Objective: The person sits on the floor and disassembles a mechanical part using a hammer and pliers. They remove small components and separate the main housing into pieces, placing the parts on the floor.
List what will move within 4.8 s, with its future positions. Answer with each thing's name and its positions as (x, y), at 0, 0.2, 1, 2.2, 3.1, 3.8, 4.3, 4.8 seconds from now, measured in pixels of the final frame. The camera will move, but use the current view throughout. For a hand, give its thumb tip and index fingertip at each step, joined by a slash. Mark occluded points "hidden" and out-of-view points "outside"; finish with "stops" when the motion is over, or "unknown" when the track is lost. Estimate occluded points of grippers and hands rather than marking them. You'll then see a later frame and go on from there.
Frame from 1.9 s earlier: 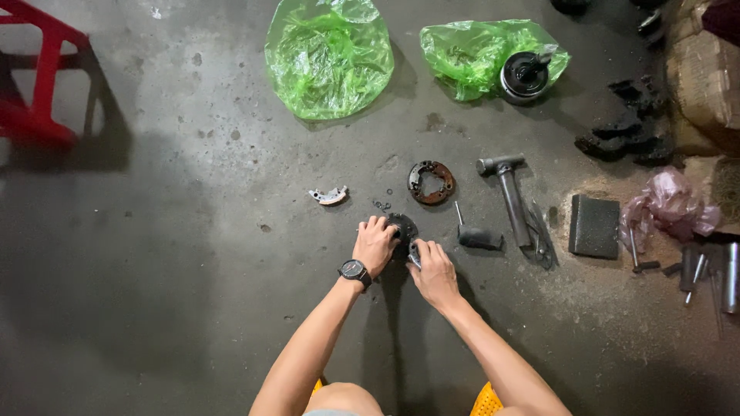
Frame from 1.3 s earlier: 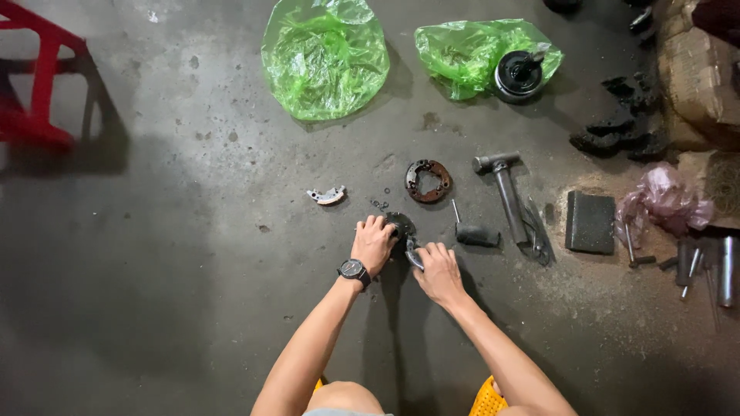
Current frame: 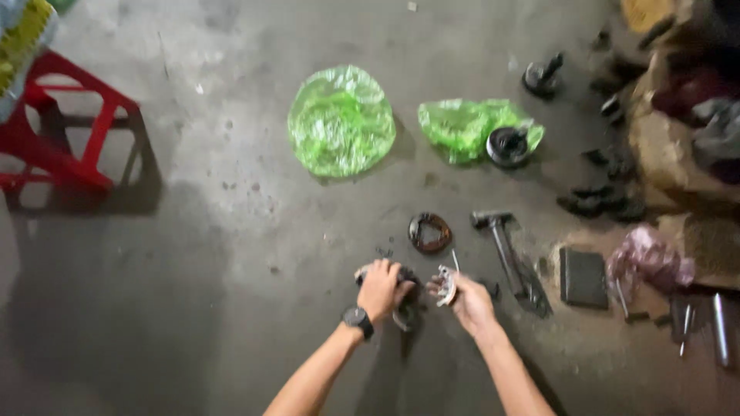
black clutch hub plate: (401, 283) (394, 281) (389, 284) (388, 284) (389, 288) (392, 287) (387, 291) (387, 291)
silver clutch shoe: (446, 287) (437, 293) (405, 289) (405, 297) (407, 282) (406, 268) stops
silver clutch shoe: (401, 317) (396, 316) (383, 324) (376, 328) (380, 333) (389, 331) stops
worn grey clutch shoe: (416, 229) (416, 229) (416, 229) (416, 229) (416, 229) (416, 229) (399, 230) (385, 237)
rusty brown clutch shoe: (442, 225) (442, 225) (442, 225) (442, 225) (442, 225) (442, 225) (431, 232) (421, 239)
rusty brown clutch shoe: (430, 246) (430, 246) (430, 246) (430, 246) (430, 246) (430, 246) (409, 252) (403, 255)
left hand: (410, 288)/(402, 271) (391, 294)/(386, 279) (389, 295)/(387, 286) (387, 299)/(388, 284) (385, 300)/(386, 286) (394, 306)/(389, 293) (394, 246)/(381, 234) (384, 237)/(383, 227)
right hand: (456, 270)/(439, 270) (444, 279)/(434, 276) (404, 299)/(405, 278) (415, 311)/(410, 283) (407, 283)/(410, 263) (421, 247)/(428, 212) (412, 259)/(412, 213) (409, 236)/(410, 228)

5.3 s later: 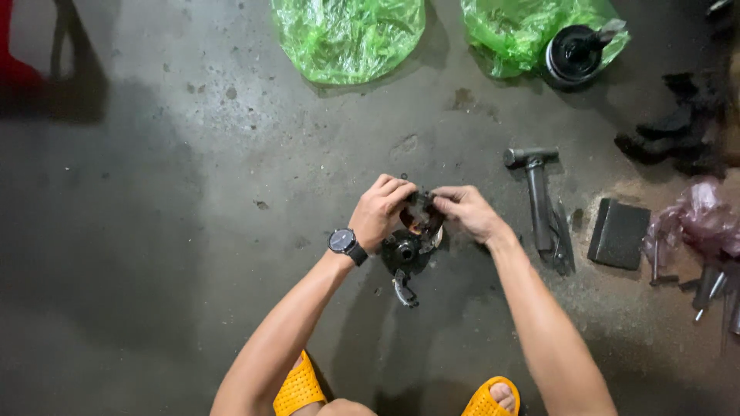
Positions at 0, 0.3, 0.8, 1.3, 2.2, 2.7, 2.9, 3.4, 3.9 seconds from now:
worn grey clutch shoe: (408, 202) (407, 196) (396, 187) (372, 190) (391, 196) (349, 171) (338, 178) stops
rusty brown clutch shoe: (432, 206) (437, 190) (441, 178) (411, 187) (422, 191) (425, 195) (424, 205) (403, 187) (407, 189)
rusty brown clutch shoe: (419, 225) (423, 220) (417, 210) (395, 196) (406, 188) (406, 187) (411, 189) (424, 195) (423, 188)
left hand: (405, 207)/(414, 189) (416, 201)/(414, 188) (397, 195)/(392, 192) (370, 190)/(378, 195) (393, 198)/(392, 194) (352, 181)/(355, 162) (397, 210)/(417, 190) (418, 208)/(419, 201) (410, 205)/(409, 193)
right hand: (436, 204)/(427, 200) (439, 195)/(434, 188) (436, 178)/(439, 171) (425, 203)/(417, 186) (412, 209)/(415, 196) (423, 210)/(424, 197) (420, 222)/(423, 204) (437, 193)/(434, 182) (437, 190)/(439, 179)

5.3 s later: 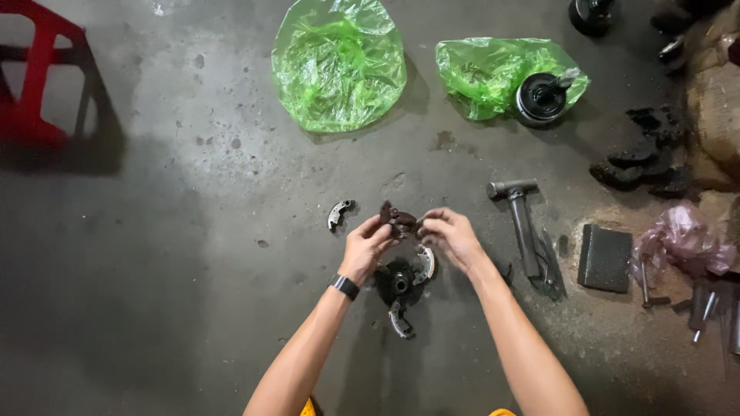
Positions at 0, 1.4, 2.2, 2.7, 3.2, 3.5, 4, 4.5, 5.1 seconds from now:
rusty brown clutch shoe: (394, 217) (389, 228) (383, 227) (383, 232) (392, 244) (398, 254) (403, 249) (400, 238) (403, 243)
thin metal pick rod: hidden hidden hidden (486, 252) (485, 250) (475, 252) hidden hidden (423, 244)
left hand: (387, 227)/(389, 215) (392, 235)/(398, 218) (386, 230)/(392, 214) (384, 235)/(392, 214) (391, 248)/(393, 228) (391, 263)/(399, 245) (396, 264)/(406, 248) (402, 235)/(403, 226) (402, 233)/(409, 238)
right hand: (426, 221)/(422, 220) (545, 217)/(557, 217) (556, 187)/(558, 183) (414, 242)/(417, 236) (400, 258)/(419, 250) (397, 268)/(422, 262) (407, 267)/(426, 259) (415, 252)/(420, 247) (403, 260)/(423, 255)

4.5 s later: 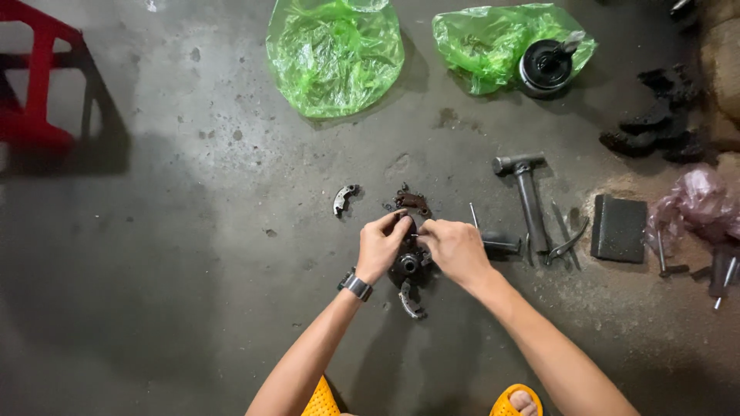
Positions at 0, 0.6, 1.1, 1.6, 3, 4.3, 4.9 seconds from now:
worn grey clutch shoe: (345, 198) (345, 198) (345, 198) (348, 189) (381, 221) (337, 215) (337, 215)
rusty brown clutch shoe: (405, 223) (408, 227) (351, 217) hidden (337, 249) stops
rusty brown clutch shoe: (413, 202) (413, 202) (413, 202) (413, 202) (413, 202) (422, 202) (397, 195)
thin metal pick rod: hidden (429, 228) (446, 209) (511, 206) (435, 228) (482, 219) hidden
left hand: (408, 221)/(408, 211) (407, 219)/(415, 224) (364, 218)/(359, 210) (344, 200)/(337, 191) (383, 202)/(388, 213) (412, 210)/(417, 193) (393, 202)/(396, 191)
right hand: (421, 236)/(426, 232) (410, 246)/(430, 240) (440, 214)/(448, 211) (459, 195)/(456, 191) (402, 228)/(413, 221) (463, 211)/(464, 208) (425, 212)/(421, 204)

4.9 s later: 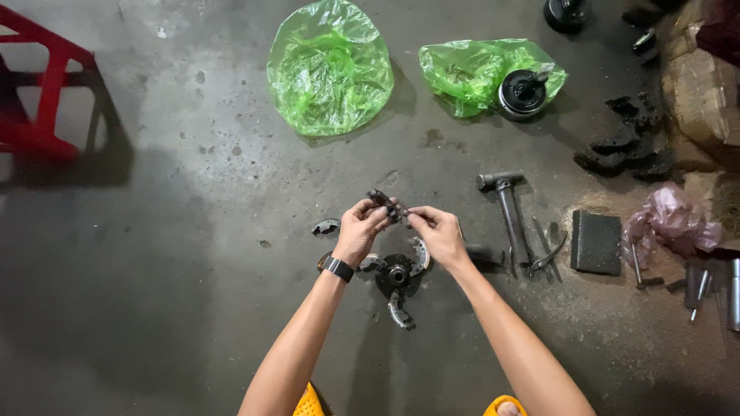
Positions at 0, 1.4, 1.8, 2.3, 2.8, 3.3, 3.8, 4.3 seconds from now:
rusty brown clutch shoe: (384, 203) (376, 205) (375, 212) (383, 221) (385, 222) (386, 229) (390, 229) (333, 222)
thin metal pick rod: hidden hidden hidden (439, 232) (438, 232) (437, 238) (460, 222) (479, 209)
left hand: (381, 210)/(384, 200) (375, 213)/(375, 205) (377, 218)/(379, 201) (380, 222)/(386, 207) (386, 225)/(387, 209) (387, 218)/(390, 215) (385, 221)/(396, 221) (330, 228)/(326, 214)
right hand: (410, 220)/(408, 213) (428, 196)/(428, 193) (437, 195)/(441, 190) (406, 232)/(406, 226) (408, 234)/(406, 229) (402, 236)/(407, 232) (405, 233)/(416, 240) (463, 205)/(456, 197)

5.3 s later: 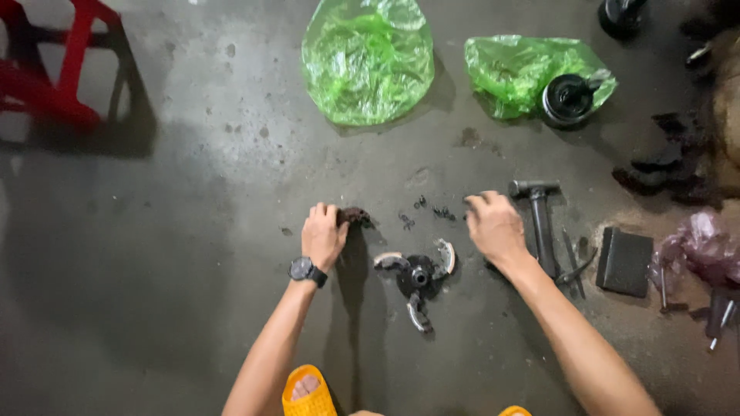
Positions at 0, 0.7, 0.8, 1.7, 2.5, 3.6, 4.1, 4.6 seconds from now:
black clutch hub plate: (419, 276) (419, 276) (419, 276) (419, 276) (434, 264) (429, 255) stops
silver clutch shoe: (446, 258) (446, 258) (446, 258) (446, 258) (463, 246) (454, 265) (464, 255) (464, 255)
silver clutch shoe: (419, 315) (419, 315) (419, 315) (419, 315) (434, 300) hidden (424, 305) (424, 305)
left hand: (348, 225)/(338, 213) (324, 224)/(322, 208) (338, 223)/(336, 210) (449, 258)/(450, 244) (440, 280)/(442, 268) (426, 272)/(430, 261) stops
right hand: (470, 213)/(469, 200) (352, 230)/(349, 219) (352, 229)/(353, 220) (663, 191)/(674, 194) (583, 222)/(581, 220) (470, 267)/(460, 251) (483, 211)/(485, 197) (473, 222)/(473, 214)

